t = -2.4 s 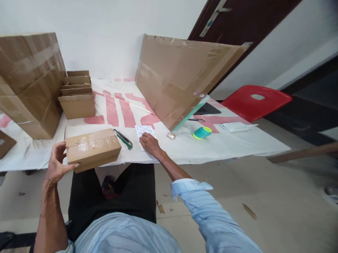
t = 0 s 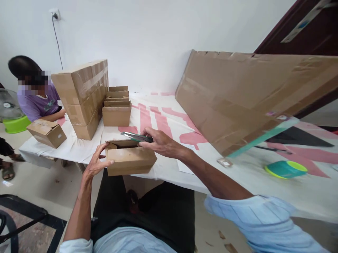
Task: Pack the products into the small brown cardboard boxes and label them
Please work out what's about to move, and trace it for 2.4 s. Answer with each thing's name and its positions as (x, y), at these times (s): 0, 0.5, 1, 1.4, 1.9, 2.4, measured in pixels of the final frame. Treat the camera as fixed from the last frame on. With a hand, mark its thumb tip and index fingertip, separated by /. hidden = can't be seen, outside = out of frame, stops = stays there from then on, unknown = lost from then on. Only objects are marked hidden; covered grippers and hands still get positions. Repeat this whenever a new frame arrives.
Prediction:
small brown cardboard box: (130, 158) (134, 159) (129, 150) (128, 147) (126, 147) (129, 146)
green utility knife: (138, 138) (164, 130) (165, 158) hidden hidden hidden
left hand: (114, 161)/(110, 144) (115, 164)/(111, 146) (114, 154)/(111, 136) (116, 156)/(110, 132) (110, 155)/(110, 135) (118, 158)/(109, 130)
right hand: (142, 142)/(142, 140) (157, 137)/(159, 136) (158, 139)/(156, 140) (146, 145)/(144, 145) (142, 156)/(142, 159) (144, 145)/(147, 148)

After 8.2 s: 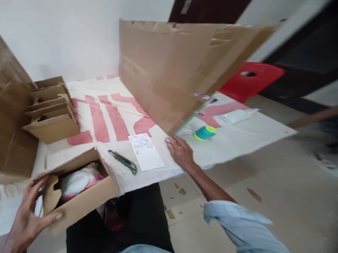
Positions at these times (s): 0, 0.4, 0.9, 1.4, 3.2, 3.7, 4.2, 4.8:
small brown cardboard box: (78, 191) (80, 188) (81, 188) (77, 192) (60, 241) (60, 241) (60, 241) (63, 242)
pink and white pack of wipes: (79, 183) (79, 183) (79, 183) (79, 183) (26, 153) (44, 157) (2, 130) (9, 135)
left hand: (59, 206)/(48, 178) (66, 216)/(48, 173) (68, 218)/(50, 175) (70, 222)/(51, 176) (9, 182)/outside (31, 165)/(31, 153) outside (6, 156)/outside
right hand: (168, 143)/(166, 139) (153, 150)/(149, 143) (99, 175)/(101, 173) (94, 189)/(86, 178) (29, 163)/(42, 137) (45, 153)/(62, 152) (6, 146)/(12, 108) (92, 171)/(94, 157)

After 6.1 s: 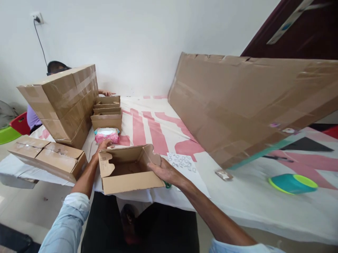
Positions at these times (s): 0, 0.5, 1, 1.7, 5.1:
small brown cardboard box: (130, 170) (137, 169) (137, 168) (129, 167) (111, 122)
green utility knife: (167, 185) hidden hidden hidden (155, 170)
right hand: (147, 164)/(145, 163) (152, 163)/(151, 164) (153, 162)/(152, 163) (150, 166)/(144, 160) (155, 172)/(158, 168)

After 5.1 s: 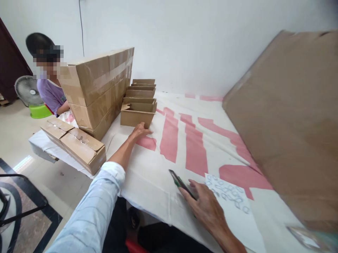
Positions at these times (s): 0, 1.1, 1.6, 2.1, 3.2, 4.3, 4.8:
small brown cardboard box: (83, 150) (130, 182) (135, 178) (134, 187) (128, 184) stops
green utility knife: (182, 185) (182, 184) (186, 190) (191, 198) (186, 193) (130, 165) (125, 160)
left hand: (154, 132)/(152, 125) (137, 187)/(147, 150) (116, 184)/(113, 146) (128, 197)/(117, 158) (116, 189)/(109, 162) (115, 186)/(113, 162) (116, 187)/(113, 162)
right hand: (181, 187)/(185, 182) (186, 194)/(187, 187) (191, 200)/(190, 193) (191, 203)/(192, 195) (185, 196)/(188, 196) (133, 168)/(135, 165) (131, 161)/(132, 160)

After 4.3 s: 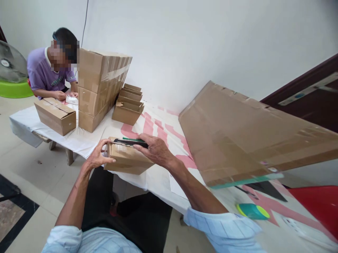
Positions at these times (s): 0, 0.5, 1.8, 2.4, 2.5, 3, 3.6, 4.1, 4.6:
small brown cardboard box: (129, 156) (128, 156) (128, 152) (127, 151) (127, 151) (126, 149) (128, 147) stops
green utility knife: (131, 142) (125, 140) (154, 166) (146, 172) (146, 172) (146, 172) (146, 172) (146, 172) hidden
left hand: (115, 160)/(112, 143) (115, 162)/(112, 143) (110, 161)/(114, 135) (113, 152)/(110, 132) (113, 152)/(110, 132) (112, 149)/(111, 128) (115, 146)/(115, 133) (118, 149)/(114, 141) (116, 149)/(117, 138)
right hand: (134, 144)/(134, 143) (129, 141)/(130, 140) (154, 169)/(152, 162) (147, 166)/(144, 164) (150, 161)/(146, 158) (161, 156)/(153, 153) (180, 153)/(170, 151) (150, 157)/(149, 151) (151, 167)/(143, 166)

